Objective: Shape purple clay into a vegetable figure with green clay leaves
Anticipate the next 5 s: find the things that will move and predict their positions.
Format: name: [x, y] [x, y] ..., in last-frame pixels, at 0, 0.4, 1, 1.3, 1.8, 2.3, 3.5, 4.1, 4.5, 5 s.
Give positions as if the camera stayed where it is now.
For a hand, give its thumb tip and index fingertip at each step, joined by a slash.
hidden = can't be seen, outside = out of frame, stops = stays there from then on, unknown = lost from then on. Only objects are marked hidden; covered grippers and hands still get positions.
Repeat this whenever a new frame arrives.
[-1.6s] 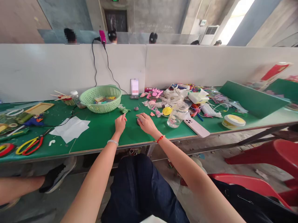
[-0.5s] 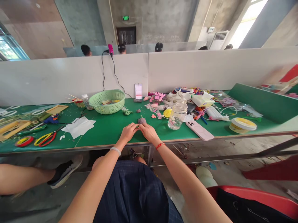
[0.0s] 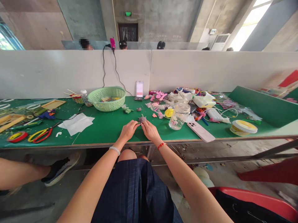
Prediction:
purple clay vegetable figure with green stem: [142, 120] [142, 121] [142, 121] [143, 121] [143, 121] [143, 121] [143, 121] [144, 118] [146, 115] [148, 116]
left hand: [138, 125]/[138, 126] [137, 124]/[137, 124] [134, 121]/[132, 125] [136, 123]/[133, 128] [138, 124]/[138, 128] [138, 125]/[138, 127] [136, 118]/[137, 119] [135, 117]/[135, 119] stops
right hand: [141, 124]/[140, 127] [144, 122]/[143, 123] [145, 122]/[143, 121] [148, 122]/[147, 121] [148, 121]/[147, 121] [144, 118]/[146, 120] [148, 118]/[147, 120] [141, 120]/[147, 115] [146, 115]/[147, 115] [148, 114]/[151, 116]

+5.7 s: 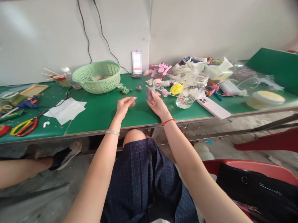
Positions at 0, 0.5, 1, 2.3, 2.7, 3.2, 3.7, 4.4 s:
purple clay vegetable figure with green stem: [150, 94] [150, 94] [151, 94] [150, 94] [150, 94] [149, 94] [145, 96] [143, 95]
left hand: [136, 97]/[135, 98] [138, 99]/[135, 100] [138, 99]/[136, 99] [137, 97]/[134, 100] [138, 97]/[133, 104] [140, 100]/[136, 100] stops
right hand: [150, 91]/[152, 94] [151, 91]/[154, 95] [151, 91]/[153, 93] [151, 91]/[154, 95] [151, 91]/[153, 94] [150, 92]/[152, 94] [145, 93]/[148, 95] [141, 94]/[145, 96]

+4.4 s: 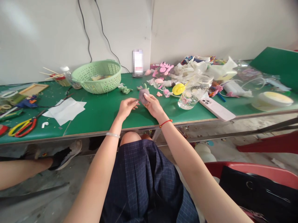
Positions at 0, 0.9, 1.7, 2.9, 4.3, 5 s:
left hand: [140, 100]/[138, 102] [140, 100]/[139, 101] [137, 95]/[138, 101] [140, 101]/[138, 99] stops

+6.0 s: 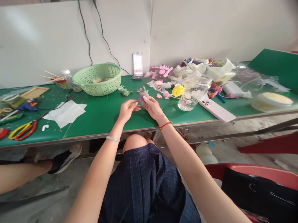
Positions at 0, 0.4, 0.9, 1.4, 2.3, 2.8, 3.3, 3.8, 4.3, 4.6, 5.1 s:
purple clay vegetable figure with green stem: [143, 98] [143, 98] [144, 98] [142, 99] [143, 98] [144, 99] [144, 99] [144, 99] [142, 99] [141, 99] [138, 103]
left hand: [140, 101]/[138, 102] [140, 100]/[136, 104] [138, 97]/[139, 103] [142, 103]/[139, 105] [137, 97]/[138, 104] [142, 102]/[139, 105] [142, 103]/[139, 105] [142, 103]/[138, 107] [142, 103]/[140, 106] [143, 105]/[139, 107] [132, 97]/[132, 100]
right hand: [142, 97]/[145, 98] [142, 97]/[145, 98] [142, 96]/[145, 98] [141, 98]/[144, 98] [142, 97]/[144, 98] [143, 97]/[145, 97] [143, 96]/[146, 98] [143, 96]/[146, 98] [142, 98]/[144, 98] [142, 99]/[144, 99] [137, 103]/[140, 101]

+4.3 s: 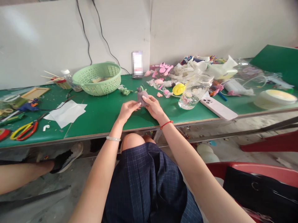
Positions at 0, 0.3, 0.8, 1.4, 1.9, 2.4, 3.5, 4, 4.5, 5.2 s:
purple clay vegetable figure with green stem: [142, 98] [141, 98] [138, 102] [137, 103] [141, 99] [141, 99] [142, 99] [143, 98] [145, 98] [146, 97]
left hand: [142, 102]/[140, 106] [143, 104]/[139, 106] [132, 96]/[132, 99] [130, 95]/[131, 100] [143, 104]/[139, 106] [144, 107]/[140, 106] [145, 108]/[139, 107] [144, 108]/[140, 105] [143, 105]/[140, 105] [142, 103]/[139, 105]
right hand: [142, 97]/[144, 97] [142, 98]/[144, 98] [137, 102]/[140, 100] [136, 103]/[140, 101] [141, 98]/[144, 98] [140, 99]/[143, 98] [142, 98]/[145, 97] [142, 97]/[146, 96] [143, 96]/[148, 96] [144, 95]/[148, 96]

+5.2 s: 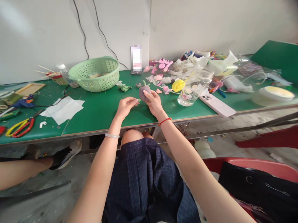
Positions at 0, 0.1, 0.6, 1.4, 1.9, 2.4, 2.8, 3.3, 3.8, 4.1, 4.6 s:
purple clay vegetable figure with green stem: [144, 94] [144, 94] [139, 98] [138, 101] [136, 99] [138, 93] [136, 94] [131, 96] [134, 99] stops
left hand: [140, 99]/[138, 102] [140, 98]/[137, 101] [137, 96]/[135, 99] [134, 97]/[131, 106] [134, 93]/[132, 102] [133, 94]/[133, 95] [141, 102]/[134, 93] [133, 95]/[135, 92] [132, 103]/[141, 99] [134, 108]/[141, 101] [132, 104]/[141, 97]
right hand: [143, 91]/[147, 93] [143, 91]/[147, 93] [138, 93]/[140, 96] [143, 95]/[143, 100] [142, 92]/[143, 95] [139, 93]/[143, 95] [137, 96]/[139, 96] [144, 87]/[142, 98] [134, 107]/[138, 106] stops

